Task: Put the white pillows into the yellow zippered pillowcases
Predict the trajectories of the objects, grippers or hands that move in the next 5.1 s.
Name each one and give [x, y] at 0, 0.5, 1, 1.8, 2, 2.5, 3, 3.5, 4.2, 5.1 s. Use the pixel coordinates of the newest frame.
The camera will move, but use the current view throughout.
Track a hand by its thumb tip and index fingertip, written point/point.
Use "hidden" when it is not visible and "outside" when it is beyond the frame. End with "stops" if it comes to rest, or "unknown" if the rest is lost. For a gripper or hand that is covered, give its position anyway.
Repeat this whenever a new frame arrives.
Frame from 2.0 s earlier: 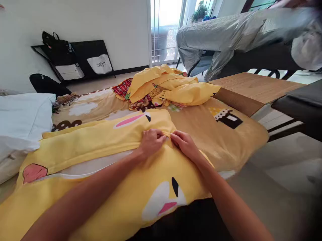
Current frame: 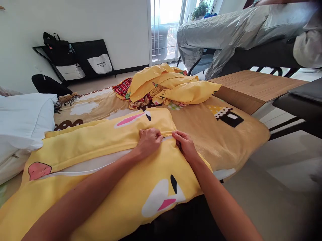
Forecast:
pillow in yellow zippered pillowcase: [115, 174] [114, 173] [114, 173] [114, 173] [114, 174] [115, 174] [114, 175] [111, 181] [108, 181] [107, 182]
left hand: [161, 136]/[162, 140] [157, 137]/[157, 143] [153, 138]/[152, 144] [154, 139]/[152, 145] [154, 138]/[153, 145] [150, 141]/[149, 147] [123, 147]/[119, 153] [119, 142]/[116, 147] [103, 148]/[101, 156] [102, 148]/[100, 158]
right hand: [172, 132]/[176, 139] [172, 133]/[175, 140] [174, 132]/[175, 138] [173, 133]/[171, 136] [171, 136]/[168, 137] [173, 137]/[173, 140] [175, 139]/[173, 141] [129, 148]/[125, 143] [126, 143]/[126, 145] [110, 149]/[112, 150]

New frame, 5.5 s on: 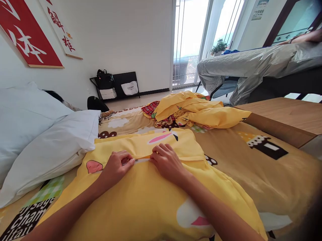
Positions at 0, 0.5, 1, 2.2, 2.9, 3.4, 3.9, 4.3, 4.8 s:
left hand: [136, 158]/[131, 167] [114, 167]/[115, 171] [114, 162]/[116, 169] [91, 171]/[93, 176] [87, 172]/[89, 174] [95, 168]/[99, 169] unknown
right hand: [150, 157]/[151, 160] [145, 157]/[145, 159] [121, 163]/[123, 165] [124, 158]/[126, 163] [145, 160]/[137, 156] [199, 156]/[200, 160] [187, 147]/[181, 145] [153, 154]/[152, 145] [189, 145]/[190, 138]

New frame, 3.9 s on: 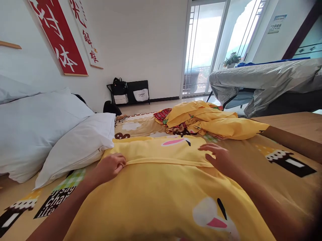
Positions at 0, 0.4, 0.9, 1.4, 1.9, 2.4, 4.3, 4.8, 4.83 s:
pillow in yellow zippered pillowcase: [162, 190] [161, 181] [159, 185] [156, 174] [159, 182] [158, 179] [162, 183] [165, 181] [165, 180]
right hand: [201, 153]/[195, 151] [167, 156]/[166, 149] [202, 152]/[203, 146] [160, 144]/[157, 143] [190, 142]/[190, 141] [166, 151]/[162, 142] [267, 196]/[261, 208] unknown

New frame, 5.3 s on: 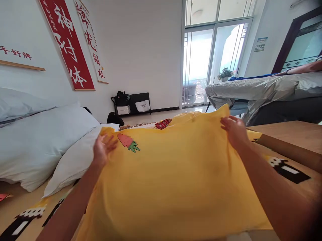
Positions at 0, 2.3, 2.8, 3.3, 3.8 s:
pillow in yellow zippered pillowcase: [171, 181] [171, 188] [171, 192] [167, 195] [172, 193]
left hand: [105, 141]/[114, 137] [128, 176]/[128, 163] [158, 160]/[156, 152] [124, 168]/[121, 164] [128, 158]/[129, 149]
right hand: [225, 122]/[220, 119] [212, 158]/[213, 152] [185, 164]/[185, 158] [206, 158]/[205, 153] [156, 156]/[156, 149]

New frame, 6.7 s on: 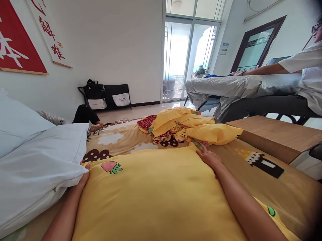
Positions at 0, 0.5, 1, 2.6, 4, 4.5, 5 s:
pillow in yellow zippered pillowcase: [156, 197] [158, 203] [157, 207] [163, 202] stops
left hand: [87, 163]/[89, 162] [85, 180]/[82, 180] [72, 201]/[70, 207] [133, 215]/[131, 185] [126, 167]/[120, 160] [125, 169]/[119, 162] unknown

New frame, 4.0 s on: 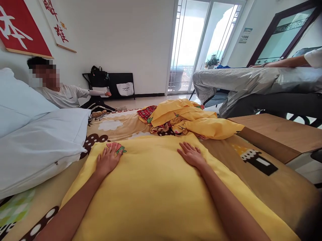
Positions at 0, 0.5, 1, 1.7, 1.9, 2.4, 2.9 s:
right hand: [179, 149]/[181, 143] [137, 149]/[136, 142] [162, 143]/[162, 140] [156, 145]/[154, 141] [162, 145]/[162, 140] [181, 141]/[181, 139] [167, 149]/[165, 140]

